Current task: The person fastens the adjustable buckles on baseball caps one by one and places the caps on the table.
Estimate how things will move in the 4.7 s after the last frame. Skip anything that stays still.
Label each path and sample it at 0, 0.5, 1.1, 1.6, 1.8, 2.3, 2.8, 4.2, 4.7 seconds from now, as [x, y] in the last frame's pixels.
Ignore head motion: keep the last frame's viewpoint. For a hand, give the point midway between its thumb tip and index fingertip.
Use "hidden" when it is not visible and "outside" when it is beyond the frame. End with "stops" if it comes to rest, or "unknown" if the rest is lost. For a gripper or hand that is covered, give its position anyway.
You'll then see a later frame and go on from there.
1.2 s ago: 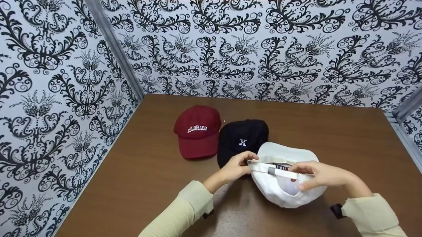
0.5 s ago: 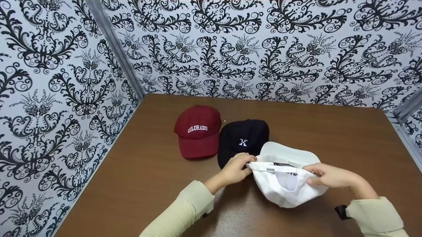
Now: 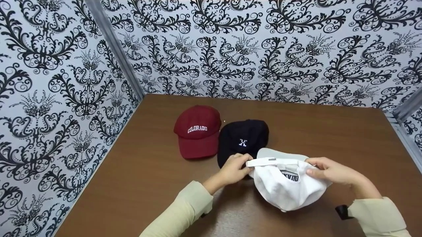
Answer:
white Colorado baseball cap: [289, 180] [289, 181] [284, 173] [272, 175] [270, 178] [267, 186] [267, 186] [271, 195] [270, 198]
left hand: [254, 167] [257, 160] [253, 146] [241, 145] [243, 148] [249, 156] [248, 157] [247, 165] [247, 167]
right hand: [307, 175] [311, 164] [319, 155] [306, 157] [301, 158] [286, 157] [274, 157] [277, 159] [280, 159]

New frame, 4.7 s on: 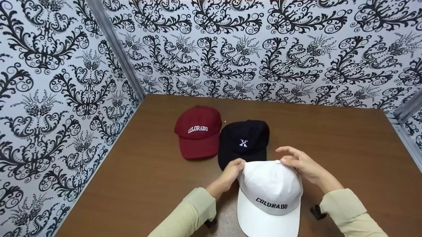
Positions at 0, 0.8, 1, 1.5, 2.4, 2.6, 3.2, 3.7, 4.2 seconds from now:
white Colorado baseball cap: [270, 198] [270, 198] [269, 197] [268, 197] [266, 194] [266, 191] [265, 188] [266, 182] hidden
left hand: [247, 167] [242, 171] [240, 169] [238, 172] [235, 170] [234, 168] [237, 168] [242, 166] unknown
right hand: [281, 159] [297, 181] [296, 178] [299, 180] [294, 177] [293, 173] [298, 168] [289, 166] unknown

